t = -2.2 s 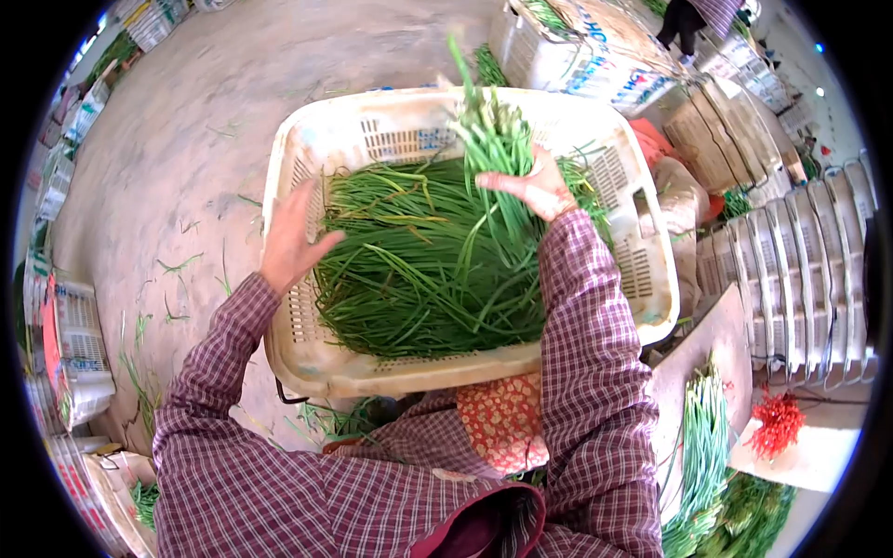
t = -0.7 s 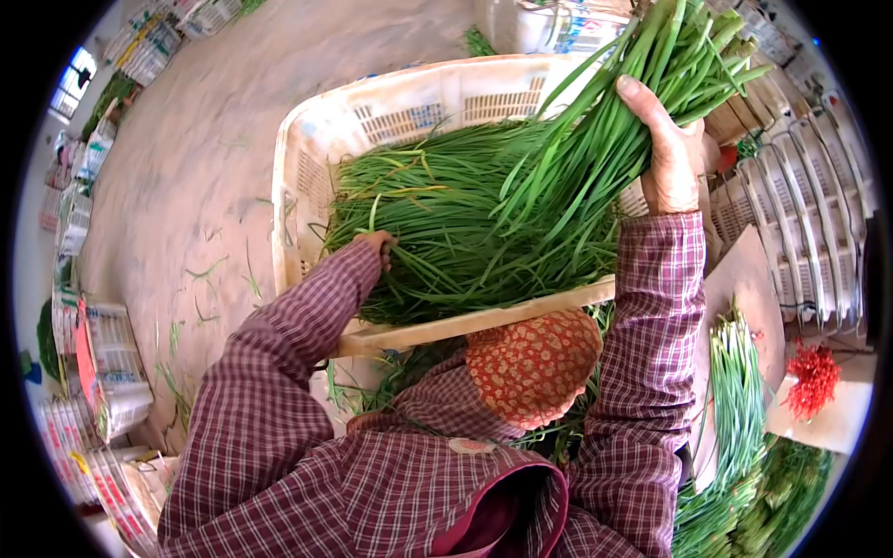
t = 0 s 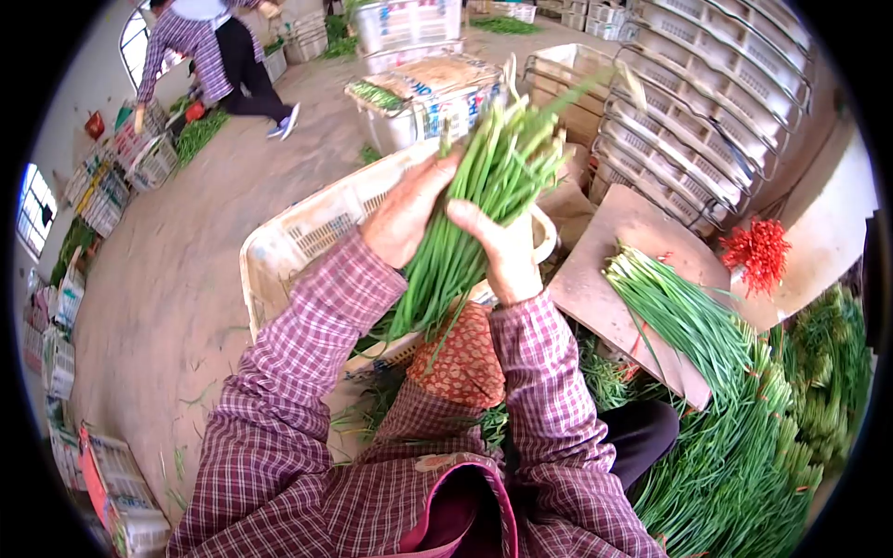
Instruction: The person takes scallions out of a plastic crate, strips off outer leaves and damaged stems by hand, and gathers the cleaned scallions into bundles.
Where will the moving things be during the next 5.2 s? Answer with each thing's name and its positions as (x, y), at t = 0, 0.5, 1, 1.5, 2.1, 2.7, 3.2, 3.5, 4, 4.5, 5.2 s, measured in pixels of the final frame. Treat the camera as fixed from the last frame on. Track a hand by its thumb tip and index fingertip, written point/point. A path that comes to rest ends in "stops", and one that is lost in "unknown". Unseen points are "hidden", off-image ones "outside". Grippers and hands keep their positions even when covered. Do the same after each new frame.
bunch of green scallions: (477, 209) (570, 298) (516, 315) (480, 317) (526, 296) (507, 281) (531, 281) (519, 258) (531, 265) (503, 267) (508, 277)
left hand: (459, 155)/(482, 147) (550, 372)/(529, 246) (459, 373)/(464, 326) (440, 384)/(448, 350) (482, 367)/(487, 327) (470, 349)/(474, 311) (498, 343)/(499, 302) (487, 330)/(486, 298) (499, 337)/(497, 304) (481, 341)/(479, 312) (488, 347)/(483, 298)
right hand: (453, 208)/(463, 175) (617, 266)/(600, 243) (650, 283)/(626, 255) (733, 317)/(711, 326) (634, 314)/(660, 305) (673, 290)/(683, 290) (633, 281)/(650, 278) (660, 278)/(668, 274) (630, 275)/(630, 272) (599, 284)/(610, 282) (600, 279)/(600, 275)

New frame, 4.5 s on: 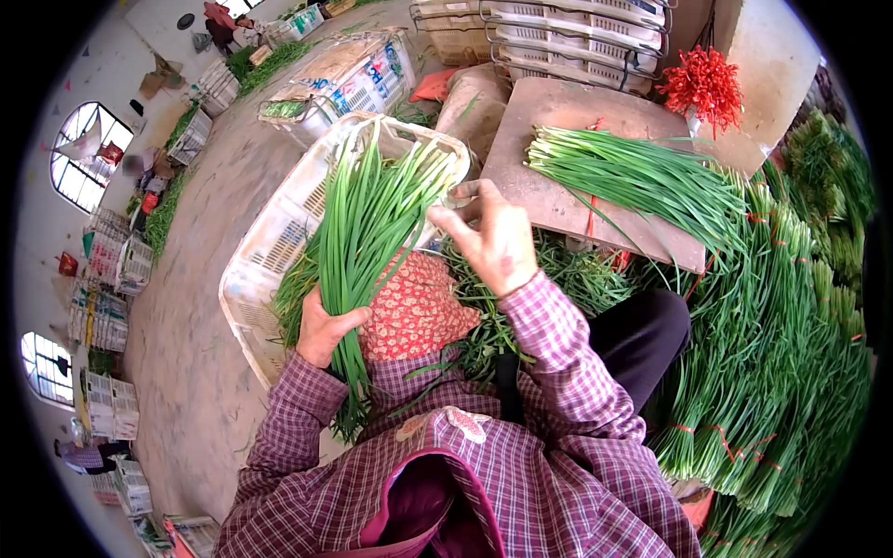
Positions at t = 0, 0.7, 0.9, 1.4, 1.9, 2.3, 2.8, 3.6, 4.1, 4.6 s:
bunch of green scallions: (363, 230) (368, 238) (374, 235) (366, 241) (352, 253) (362, 273) (365, 278) (364, 283) (365, 290) (368, 294)
left hand: (367, 307)/(361, 280) (372, 311)/(356, 267) (364, 314)/(353, 271) (346, 306)/(331, 265) (318, 291)/(317, 246) (310, 304)/(325, 263) (318, 300)/(328, 267) (315, 302)/(327, 270) (319, 301)/(332, 273) (319, 305)/(332, 277)
right hand: (438, 207)/(474, 193) (455, 198)/(457, 192) (502, 181)/(501, 176) (472, 183)/(478, 160) (489, 186)/(496, 176) (562, 223)/(563, 208) (458, 217)/(469, 208) (511, 228)/(521, 226) (432, 272)/(442, 262) (532, 248)/(539, 245)

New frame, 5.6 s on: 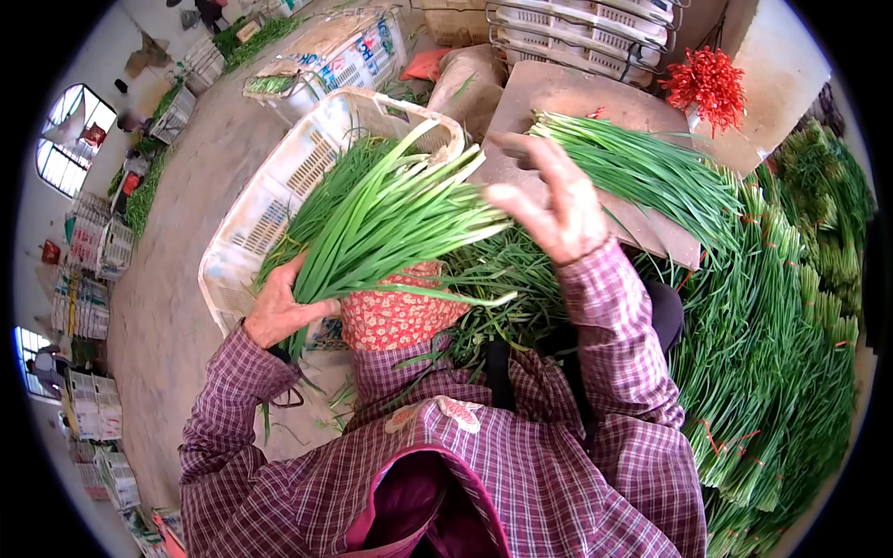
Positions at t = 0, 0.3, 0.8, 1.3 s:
bunch of green scallions: (377, 230) (377, 242) (406, 248) (395, 240)
left hand: (334, 307)/(332, 252) (350, 325)/(355, 290) (372, 331)/(376, 296) (372, 323)/(378, 297)
right hand: (491, 193)/(507, 146) (531, 164)/(540, 166) (449, 187)/(459, 163) (501, 185)/(508, 145)

